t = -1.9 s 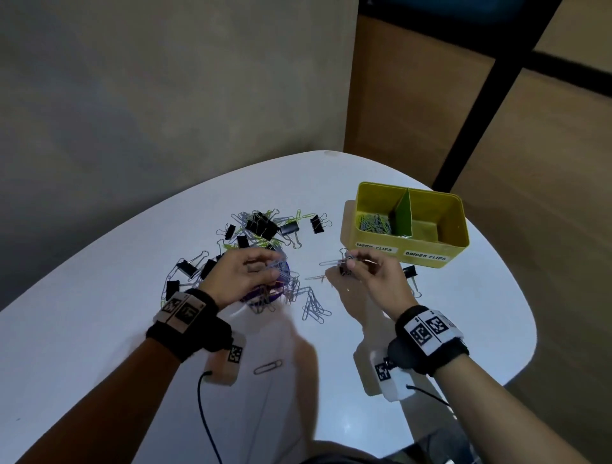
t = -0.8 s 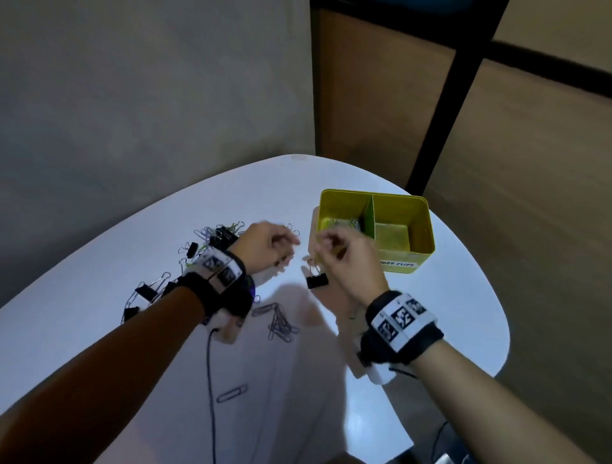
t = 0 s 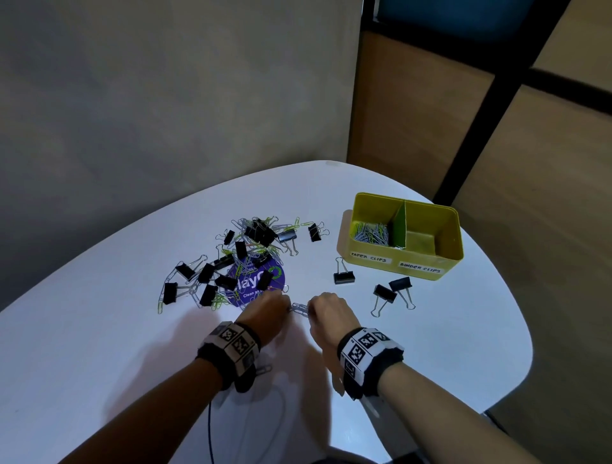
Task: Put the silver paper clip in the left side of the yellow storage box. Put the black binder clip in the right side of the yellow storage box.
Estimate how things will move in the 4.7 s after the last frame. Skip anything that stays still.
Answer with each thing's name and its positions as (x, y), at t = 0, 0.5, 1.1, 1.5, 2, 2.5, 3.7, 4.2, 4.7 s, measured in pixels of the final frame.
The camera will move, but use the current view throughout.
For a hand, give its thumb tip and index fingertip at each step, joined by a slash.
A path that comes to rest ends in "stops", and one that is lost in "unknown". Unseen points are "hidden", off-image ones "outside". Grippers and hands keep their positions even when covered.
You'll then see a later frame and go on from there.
bunch of silver paper clips: (299, 309) (284, 313) (283, 314) (325, 263) (384, 222) (368, 236) hidden hidden hidden
left hand: (281, 307)/(285, 312) (252, 303)/(251, 309) (266, 313)/(276, 315) (316, 274)/(317, 266) (383, 220)/(380, 217) (328, 251)/(330, 252) (216, 303)/(215, 271) (208, 315)/(214, 294) (221, 301)/(222, 289)
right hand: (318, 313)/(313, 314) (305, 314)/(299, 312) (292, 314)/(294, 320) (332, 274)/(328, 269) (388, 224)/(388, 216) (366, 237)/(359, 229) (247, 292)/(251, 281) (235, 289)/(232, 285) (275, 298)/(267, 288)

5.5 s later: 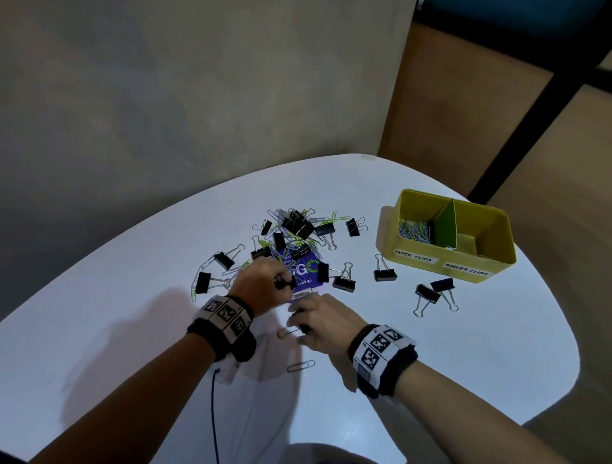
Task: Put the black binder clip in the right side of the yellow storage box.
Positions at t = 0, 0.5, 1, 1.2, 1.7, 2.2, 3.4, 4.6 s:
bunch of silver and green paper clips: hidden hidden (295, 287) (295, 287) (295, 287) (282, 298) (289, 301) (455, 179)
black binder clip: (344, 284) (353, 275) stops
black binder clip: (305, 328) (356, 300) (359, 302) stops
black binder clip: (281, 281) (343, 284) (345, 287) (346, 289) (349, 292) (349, 292) (349, 292) hidden
left hand: (286, 290)/(286, 286) (291, 263)/(295, 266) (274, 273)/(288, 259) (271, 291)/(289, 285) (271, 303)/(279, 286) (273, 308)/(270, 279) (265, 304)/(276, 295) (428, 181)/(429, 174)
right hand: (299, 339)/(293, 327) (346, 306)/(349, 302) (308, 280)/(300, 253) (320, 280)/(316, 252) (291, 368)/(304, 354) (295, 309)/(297, 280) (312, 302)/(311, 306) (463, 190)/(460, 182)

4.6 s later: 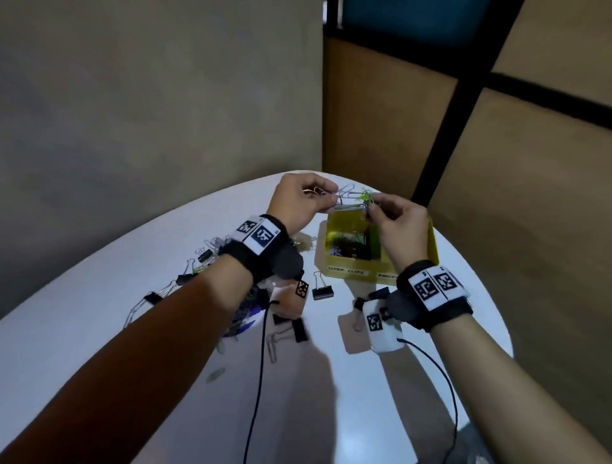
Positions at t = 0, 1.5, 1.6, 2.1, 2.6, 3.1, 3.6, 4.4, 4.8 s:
small bunch of paper clips: hidden hidden hidden (232, 329) (195, 316) (316, 229) (344, 234) hidden hidden
small bunch of paper clips: hidden hidden hidden (248, 301) (248, 302) (345, 225) (355, 238) hidden hidden
black binder clip: (143, 325) (143, 325) (143, 325) (143, 325) (143, 325) (143, 325) (143, 325) (138, 336) (134, 342)
left hand: (334, 200)/(334, 193) (219, 364)/(239, 323) (219, 362)/(241, 329) (218, 341)/(222, 340) (208, 323)/(206, 316) (319, 240)/(319, 231) (346, 231)/(346, 228) (156, 336)/(156, 323) (144, 343)/(155, 338)
right hand: (371, 204)/(368, 197) (244, 329)/(233, 305) (246, 333)/(233, 307) (264, 329)/(255, 321) (256, 318)/(260, 321) (345, 233)/(348, 232) (357, 241)/(360, 230) (207, 295)/(200, 287) (194, 296)/(183, 283)

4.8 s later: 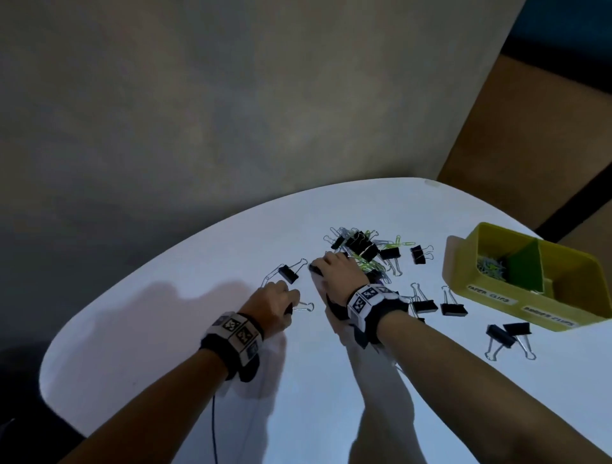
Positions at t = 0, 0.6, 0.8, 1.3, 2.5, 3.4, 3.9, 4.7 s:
black binder clip: (289, 308) (313, 293) (332, 312) (346, 323) stops
black binder clip: (288, 274) (310, 281) (324, 300) (317, 311) stops
black binder clip: (316, 270) (341, 313) (350, 330) (362, 339) stops
left hand: (287, 311)/(291, 308) (299, 299)/(308, 296) (325, 321)/(332, 314) (347, 267)/(349, 263) (340, 295)/(354, 290) (267, 297)/(270, 275) (303, 292)/(322, 265) (316, 275)/(326, 274)
right hand: (327, 279)/(316, 263) (342, 339)/(341, 337) (355, 328)/(354, 325) (391, 276)/(381, 275) (405, 313)/(402, 313) (365, 265)/(357, 260) (328, 295)/(340, 272) (340, 289)/(338, 285)

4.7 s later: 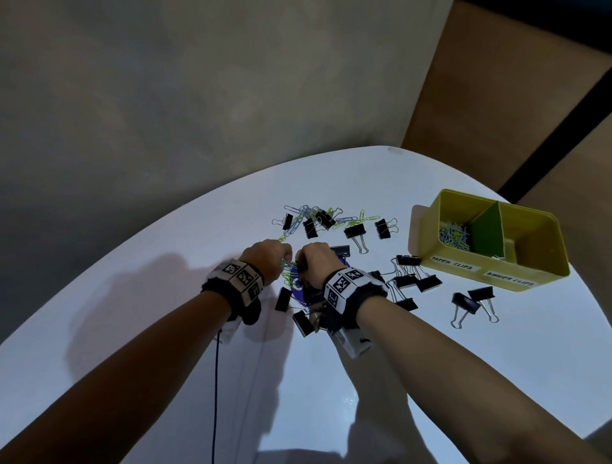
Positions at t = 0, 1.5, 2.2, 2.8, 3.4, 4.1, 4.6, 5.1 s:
bunch of green and silver paper clips: (290, 272) (468, 235) hidden hidden hidden hidden hidden hidden
bunch of silver and green paper clips: hidden hidden (308, 214) (308, 214) (308, 214) (302, 242) (297, 246) (293, 249)
small black binder clip: (288, 222) (288, 222) (288, 222) (279, 221) (270, 221) (260, 221) stops
black binder clip: (325, 219) (325, 219) (325, 219) (315, 236) (337, 254) hidden hidden hidden
left hand: (277, 263)/(289, 260) (472, 229)/(464, 220) (273, 199)/(279, 201) (277, 228)/(280, 222) (259, 220)/(262, 214) (292, 261)/(293, 237) (288, 279)/(286, 260) (274, 305)/(278, 294)
right hand: (304, 275)/(301, 271) (489, 229)/(484, 211) (367, 220)/(358, 207) (321, 232)/(313, 227) (346, 247)/(338, 249) (324, 252)/(316, 239) (325, 249)/(315, 236) (314, 280)/(307, 248)

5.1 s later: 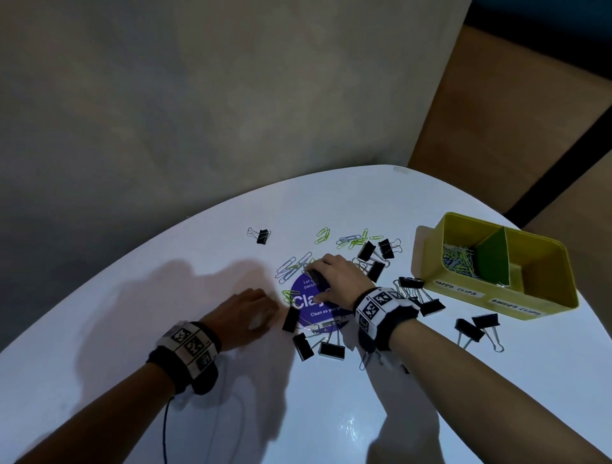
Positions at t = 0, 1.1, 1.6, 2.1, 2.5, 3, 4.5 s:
bunch of silver and green paper clips: (295, 267) (306, 268) (336, 241) (481, 217) (474, 251) hidden hidden
few silver paper clips: hidden (290, 269) (292, 233) (452, 219) (462, 250) hidden hidden
left hand: (272, 324)/(277, 313) (279, 267)/(285, 265) (285, 241)/(287, 234) (445, 223)/(447, 222) (474, 242)/(464, 235) (328, 243)/(337, 245) (298, 281)/(302, 282)
right hand: (314, 300)/(309, 267) (327, 269)/(317, 263) (356, 236)/(351, 229) (488, 225)/(489, 216) (477, 250)/(477, 234) (385, 240)/(379, 231) (320, 237)/(316, 236)

